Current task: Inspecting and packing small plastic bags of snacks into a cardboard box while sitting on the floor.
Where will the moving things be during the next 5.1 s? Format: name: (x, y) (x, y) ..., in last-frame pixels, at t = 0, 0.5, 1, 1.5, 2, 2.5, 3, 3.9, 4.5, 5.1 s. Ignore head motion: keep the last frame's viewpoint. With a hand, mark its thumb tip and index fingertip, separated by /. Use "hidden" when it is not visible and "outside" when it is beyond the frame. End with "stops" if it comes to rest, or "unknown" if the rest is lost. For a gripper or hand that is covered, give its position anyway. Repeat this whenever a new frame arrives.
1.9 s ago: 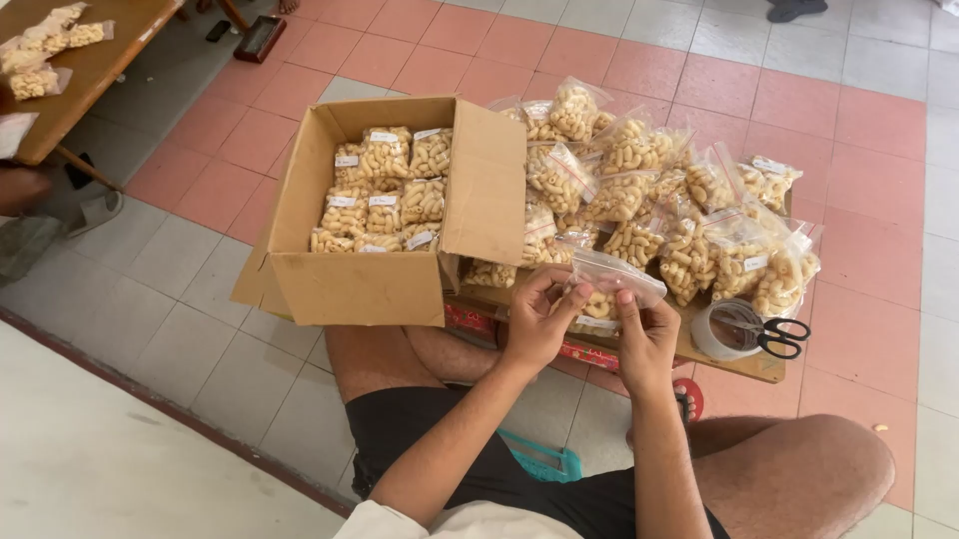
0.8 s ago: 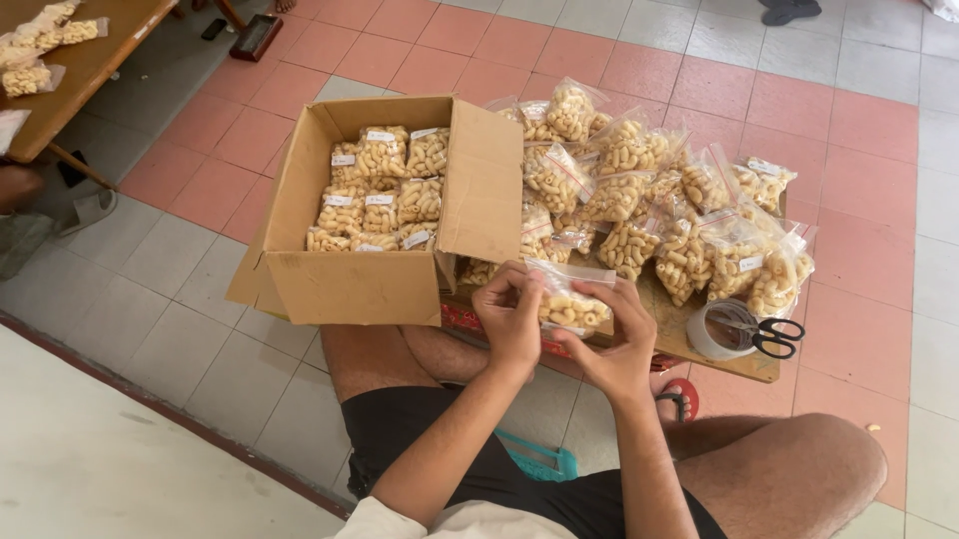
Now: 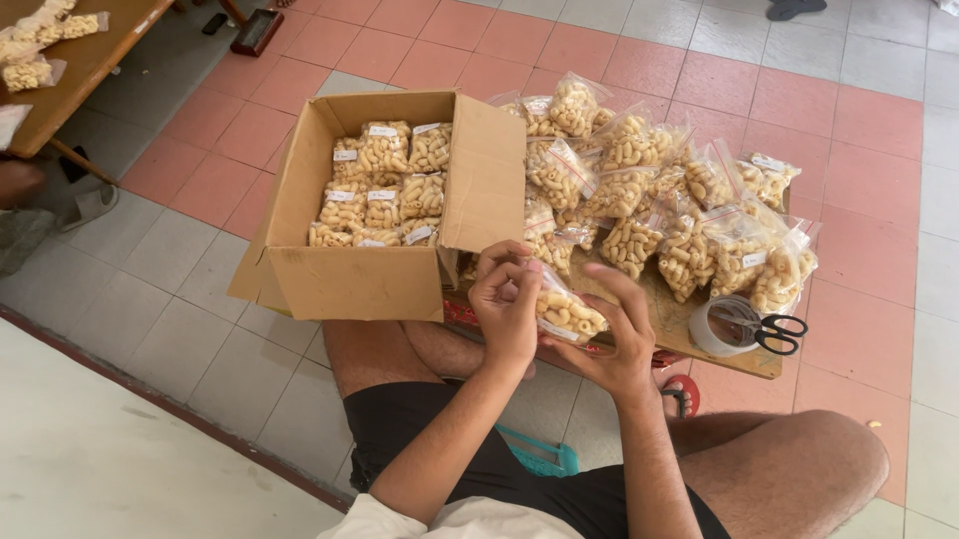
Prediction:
clear zip bag of snacks: (566, 311) (608, 293) (609, 295) (320, 128) (342, 134) (347, 145) stops
left hand: (540, 264)/(540, 291) (596, 316)/(576, 244) (591, 331)/(575, 265) (308, 143)/(288, 115) (339, 146)/(329, 111) (356, 192)/(353, 118) (349, 180)/(357, 121) (405, 226)/(418, 209) (408, 225)/(421, 209) (405, 238)/(419, 218)
right hand: (545, 330)/(577, 294) (606, 326)/(626, 281) (618, 325)/(626, 290) (629, 305)/(604, 275) (596, 302)/(569, 285) (598, 300)/(569, 285) (594, 297)/(566, 285) (616, 287)/(588, 277) (628, 283)/(597, 273) (621, 210)/(637, 175)

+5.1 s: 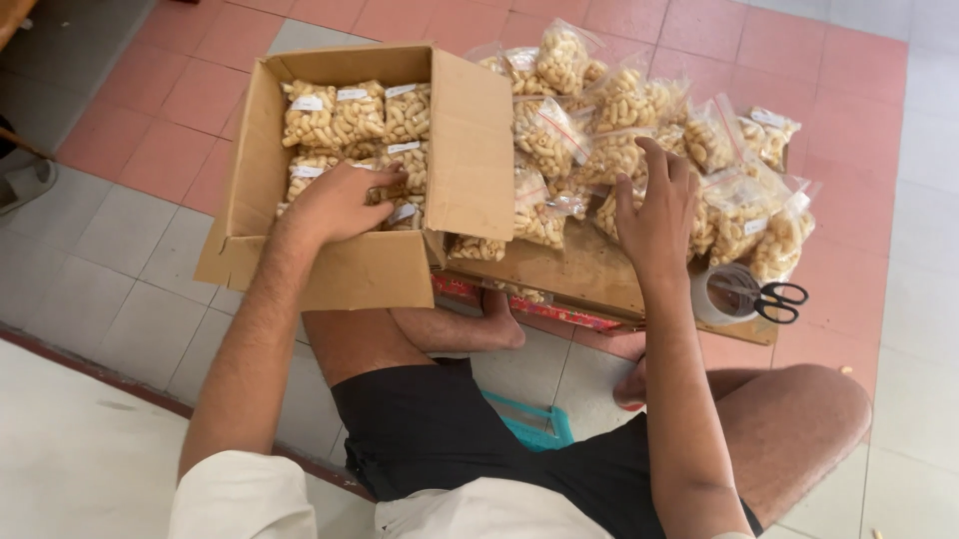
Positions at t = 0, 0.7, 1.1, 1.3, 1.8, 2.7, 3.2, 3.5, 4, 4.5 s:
clear zip bag of snacks: (613, 156) (632, 164) (652, 193) (645, 201) (640, 206) (659, 208) (631, 236) (595, 243) (606, 242) (604, 240)
left hand: (389, 220)/(402, 195) (389, 214)/(400, 188) (388, 214)/(400, 187) (385, 202)/(398, 176) (386, 203)/(399, 176) (381, 183)/(396, 165) (529, 262)/(545, 243) (589, 264)/(572, 248) (596, 260)/(590, 243) (593, 255)/(582, 236)
right hand: (623, 180)/(641, 142) (627, 185)/(637, 154) (652, 215)/(690, 190) (634, 229)/(685, 197) (628, 230)/(670, 195) (694, 228)/(692, 181) (644, 242)/(649, 211) (591, 262)/(598, 226) (621, 233)/(607, 234) (597, 244)/(604, 240)

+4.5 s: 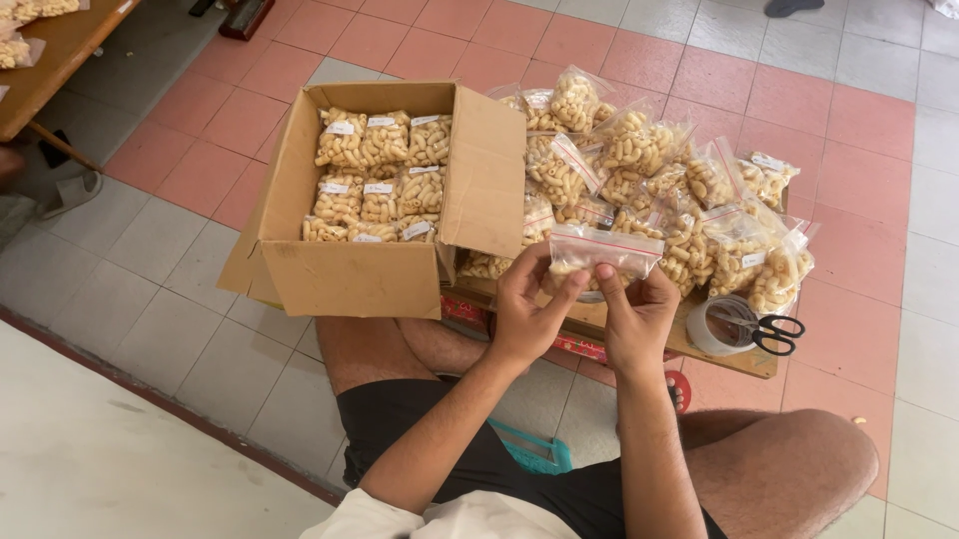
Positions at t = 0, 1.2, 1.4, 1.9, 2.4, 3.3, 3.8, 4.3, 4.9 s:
clear zip bag of snacks: (601, 259) (572, 280) (572, 280) (530, 280) (530, 290) (562, 271) (354, 163) (373, 188) (376, 191)
left hand: (590, 273)/(581, 255) (546, 265)/(542, 296) (542, 263)/(540, 298) (491, 237)/(492, 272) (496, 251)/(490, 215) (564, 312)/(541, 228) (372, 180)/(327, 142) (381, 191)/(357, 166) (381, 190)/(361, 188)
right hand: (596, 265)/(603, 262) (614, 265)/(637, 244) (613, 271)/(596, 274) (515, 319)/(546, 257) (535, 312)/(550, 275) (549, 294)/(592, 249) (541, 281)/(565, 236) (546, 279)/(559, 246) (558, 274)/(564, 243)

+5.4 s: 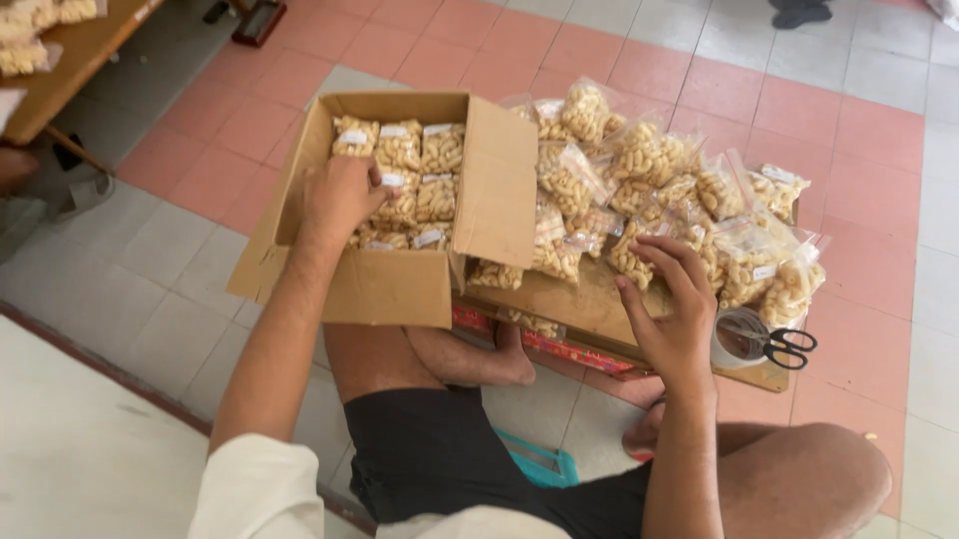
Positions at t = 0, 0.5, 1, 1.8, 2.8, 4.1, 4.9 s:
clear zip bag of snacks: (703, 255) (703, 255) (703, 255) (698, 268) (691, 268) (662, 267) (667, 270)
left hand: (394, 194)/(377, 188) (479, 243)/(475, 201) (480, 241)/(474, 202) (478, 240)/(474, 202) (479, 239)/(475, 202) (628, 290)/(623, 256) (629, 293)/(635, 262)
right hand: (621, 271)/(631, 246) (652, 294)/(660, 266) (649, 288)/(663, 260) (682, 289)/(697, 257) (663, 302)/(696, 243) (616, 292)/(680, 242) (645, 273)/(624, 253)

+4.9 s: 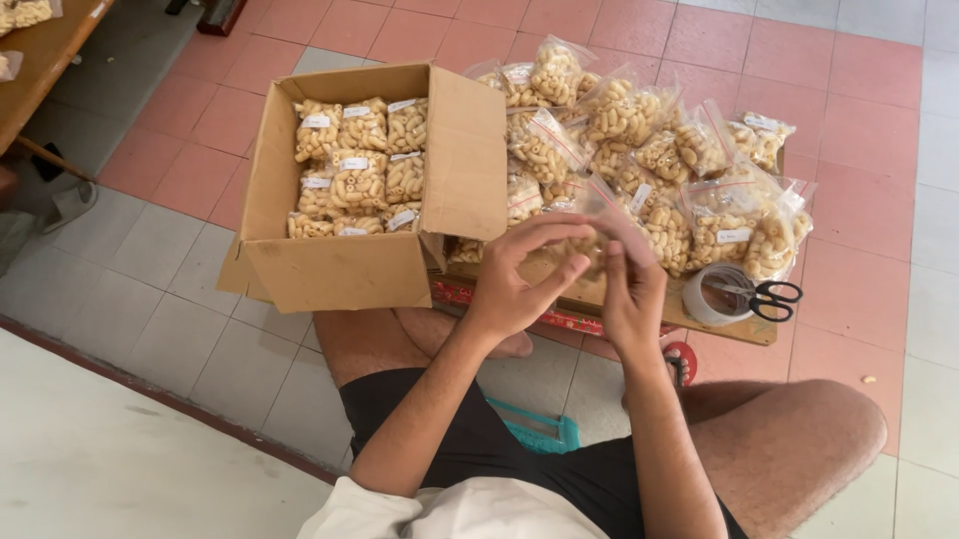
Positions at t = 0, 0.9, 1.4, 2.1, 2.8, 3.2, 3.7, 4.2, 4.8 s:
clear zip bag of snacks: (611, 234) (575, 254) (581, 256) (579, 257) (587, 257) (565, 255) (540, 267) (551, 279) (555, 246)
left hand: (590, 260)/(595, 228) (580, 258)/(565, 230) (573, 245)/(564, 247) (569, 251)/(564, 249) (573, 255)/(571, 263) (543, 242)/(545, 259) (497, 237)/(509, 267) (538, 258)/(517, 199) (530, 269)/(523, 231)
right hand: (610, 238)/(588, 219) (583, 249)/(585, 240) (592, 248)/(582, 246) (598, 249)/(609, 221) (627, 247)/(615, 268) (600, 262)/(579, 232) (520, 304)/(546, 253) (544, 298)/(568, 263) (557, 277)/(596, 217)

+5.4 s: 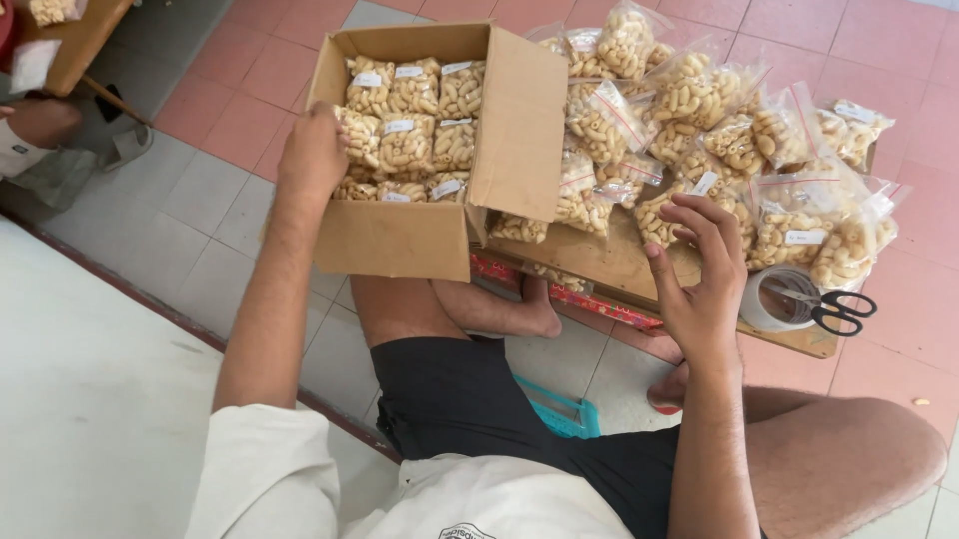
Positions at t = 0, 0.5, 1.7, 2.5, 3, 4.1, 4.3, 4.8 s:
clear zip bag of snacks: (661, 219) (661, 219) (655, 211) (656, 147) (637, 197) (671, 206) (669, 213) (661, 234)
left hand: (347, 141)/(339, 138) (355, 155)/(359, 139) (477, 215)/(463, 159) (478, 211)/(463, 170) (473, 220)/(459, 174) (478, 204)/(474, 178) (580, 242)/(578, 216) (641, 242)/(642, 218)
right hand: (648, 238)/(665, 207) (667, 230)/(673, 205) (648, 245)/(685, 192) (651, 178)/(719, 116) (640, 212)/(684, 170) (673, 221)/(682, 192) (663, 236)/(686, 198) (666, 245)/(675, 203)

